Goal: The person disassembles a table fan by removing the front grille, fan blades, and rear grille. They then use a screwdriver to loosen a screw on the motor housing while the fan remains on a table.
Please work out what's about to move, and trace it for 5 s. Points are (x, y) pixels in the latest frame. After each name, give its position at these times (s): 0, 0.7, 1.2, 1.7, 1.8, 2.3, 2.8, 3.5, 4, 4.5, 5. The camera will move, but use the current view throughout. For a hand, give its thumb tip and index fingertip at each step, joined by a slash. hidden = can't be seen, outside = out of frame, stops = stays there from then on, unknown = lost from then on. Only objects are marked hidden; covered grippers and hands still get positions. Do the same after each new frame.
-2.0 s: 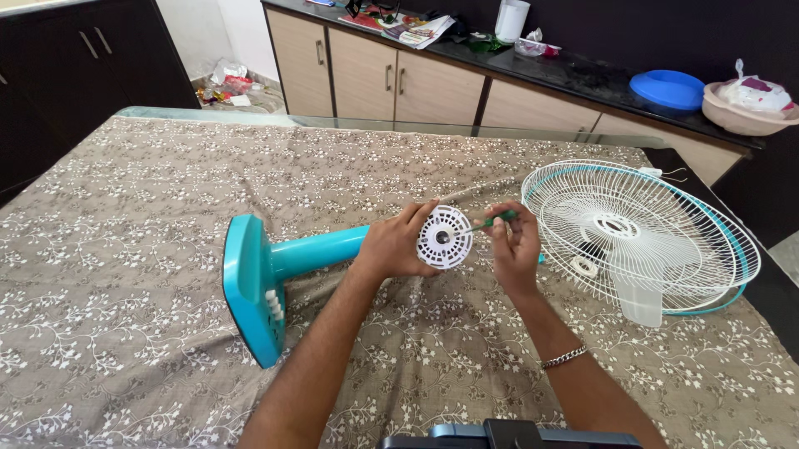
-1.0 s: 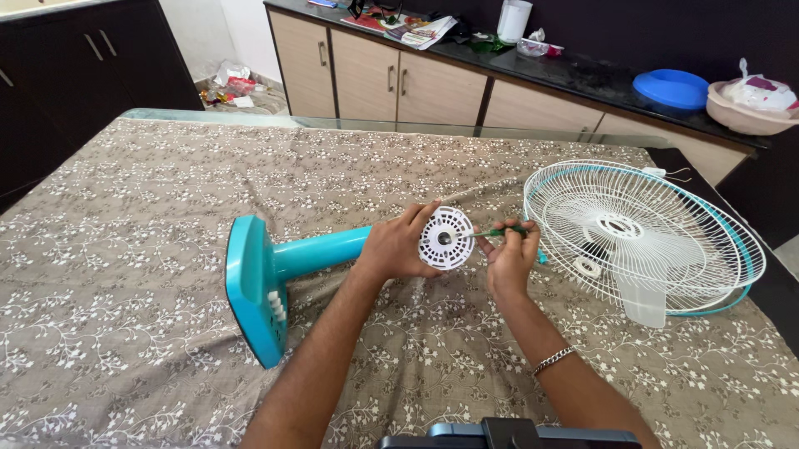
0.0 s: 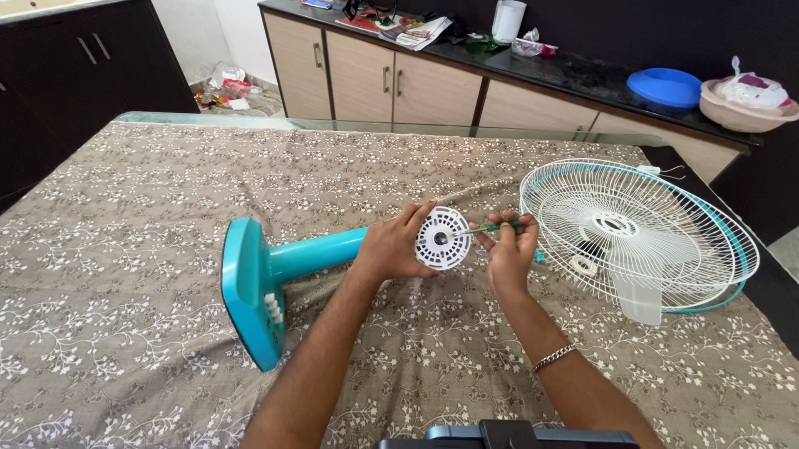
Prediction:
green-handled screwdriver: (487, 228) (487, 226) (470, 235) (463, 231) (462, 230) (458, 231) (475, 232) (497, 233) (496, 232) (467, 234) (463, 227)
right hand: (502, 223)/(515, 218) (509, 223)/(517, 213) (451, 244)/(458, 233) (451, 240)/(459, 233) (452, 237)/(460, 231) (456, 238)/(463, 226) (458, 237)/(459, 228) (508, 208)/(493, 214) (493, 228)/(487, 229) (452, 245)/(456, 237) (451, 237)/(462, 238)

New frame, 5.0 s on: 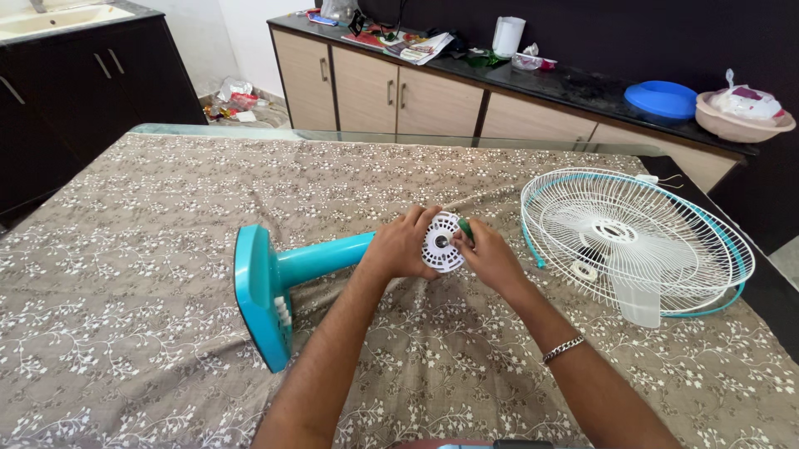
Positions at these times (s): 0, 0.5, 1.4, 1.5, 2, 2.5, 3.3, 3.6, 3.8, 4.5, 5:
green-handled screwdriver: (463, 232) (458, 232) (488, 224) (487, 229) (484, 236) (478, 235) (466, 234) (466, 246) (468, 237) (470, 230) (464, 229)
right hand: (452, 242)/(463, 242) (453, 239)/(465, 239) (485, 219)/(476, 224) (485, 225)/(475, 225) (483, 238)/(485, 231) (473, 237)/(477, 230) (463, 242)/(470, 223) (458, 250)/(462, 236) (459, 244)/(466, 224) (469, 236)/(475, 215) (458, 239)/(463, 216)

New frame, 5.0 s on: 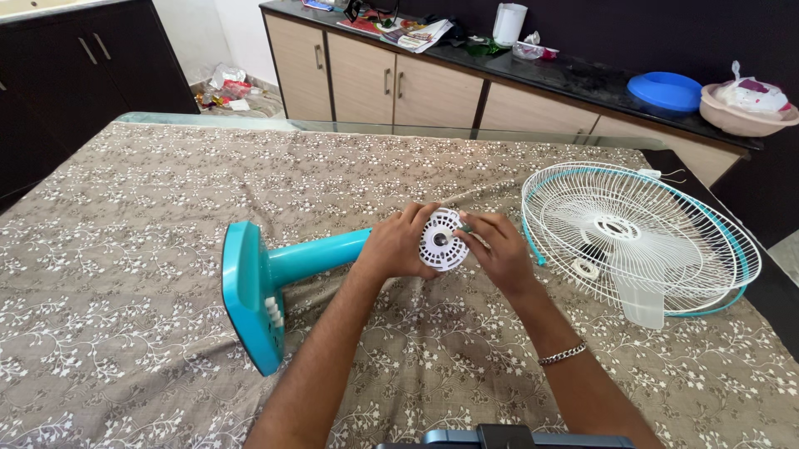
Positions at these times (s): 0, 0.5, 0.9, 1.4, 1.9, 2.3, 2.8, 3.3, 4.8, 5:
green-handled screwdriver: (464, 228) (463, 230) (462, 230) (464, 231) (474, 226) (466, 233) (461, 233) (461, 232) (528, 233) (540, 265)
right hand: (458, 238)/(464, 215) (458, 241)/(459, 225) (456, 241)/(459, 224) (465, 238)/(468, 223) (475, 228)/(470, 211) (453, 245)/(457, 233) (452, 245)/(463, 238) (451, 242)/(461, 238) (516, 241)/(521, 240) (527, 271)/(529, 271)

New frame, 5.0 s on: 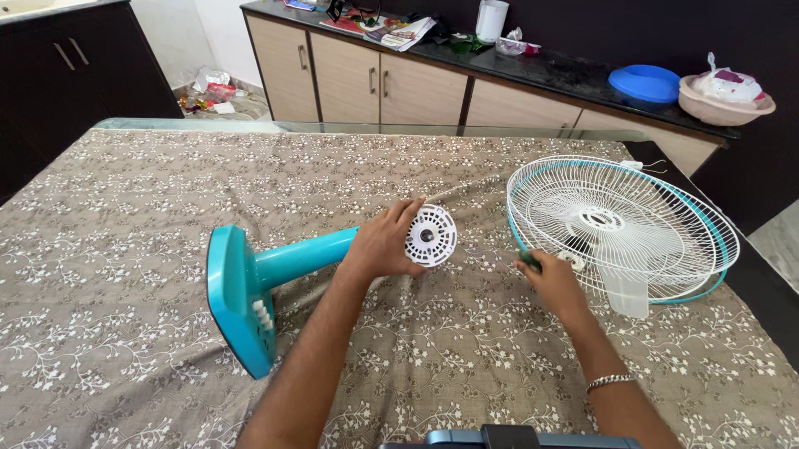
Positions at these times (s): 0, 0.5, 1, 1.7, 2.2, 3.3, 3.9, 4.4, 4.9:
green-handled screwdriver: (528, 259) (529, 277) (526, 247) (452, 222) (447, 220) (432, 222) stops
right hand: (515, 265)/(517, 265) (522, 279)/(522, 270) (514, 240)/(513, 247) (444, 224)/(446, 218) (440, 221)/(446, 214) (424, 228)/(420, 211) stops

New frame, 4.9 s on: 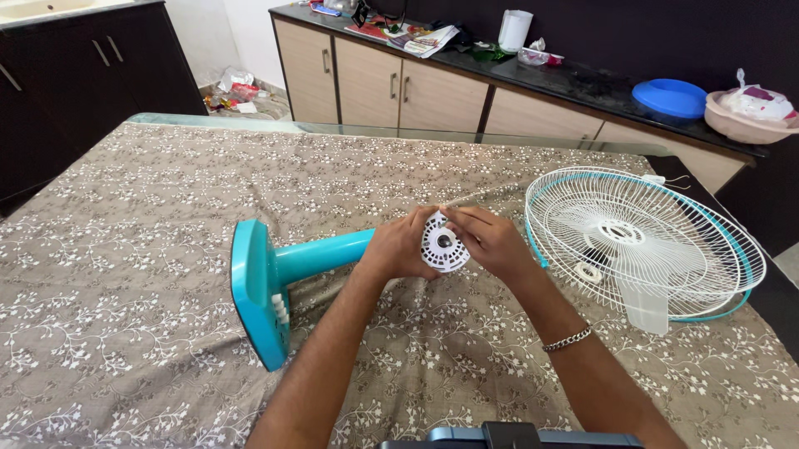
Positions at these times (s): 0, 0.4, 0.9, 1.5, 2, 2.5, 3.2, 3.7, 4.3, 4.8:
right hand: (447, 233)/(442, 210) (445, 233)/(439, 216) (443, 240)/(439, 222) (446, 235)/(444, 216) (446, 239)/(439, 222) (443, 241)/(438, 219) (444, 246)/(432, 225) (441, 244)/(431, 221) (446, 240)/(440, 221) (453, 234)/(449, 219)

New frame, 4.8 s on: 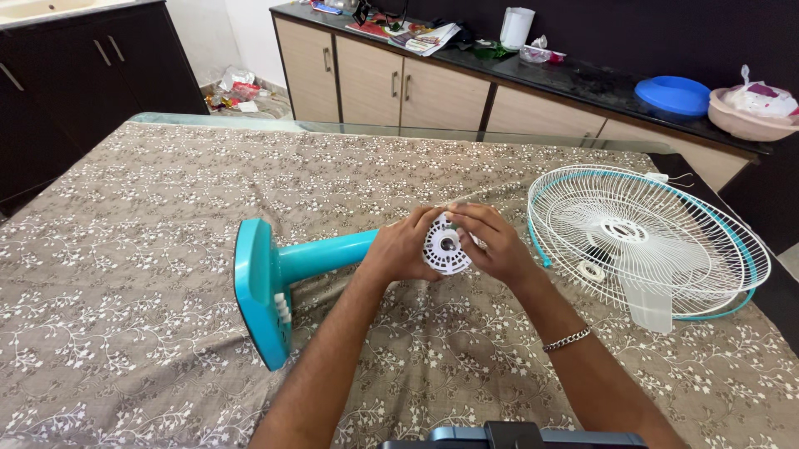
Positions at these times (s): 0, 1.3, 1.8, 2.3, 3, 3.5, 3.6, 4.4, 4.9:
green-handled screwdriver: (454, 224) (452, 226) (456, 225) (455, 225) (457, 225) (455, 226) (456, 226) (473, 214) (461, 221)
right hand: (456, 235)/(452, 220) (450, 239)/(445, 223) (448, 239)/(448, 222) (453, 236)/(450, 218) (449, 242)/(446, 223) (452, 238)/(450, 222) (454, 240)/(450, 226) (473, 217)/(470, 199) (443, 233)/(454, 227)

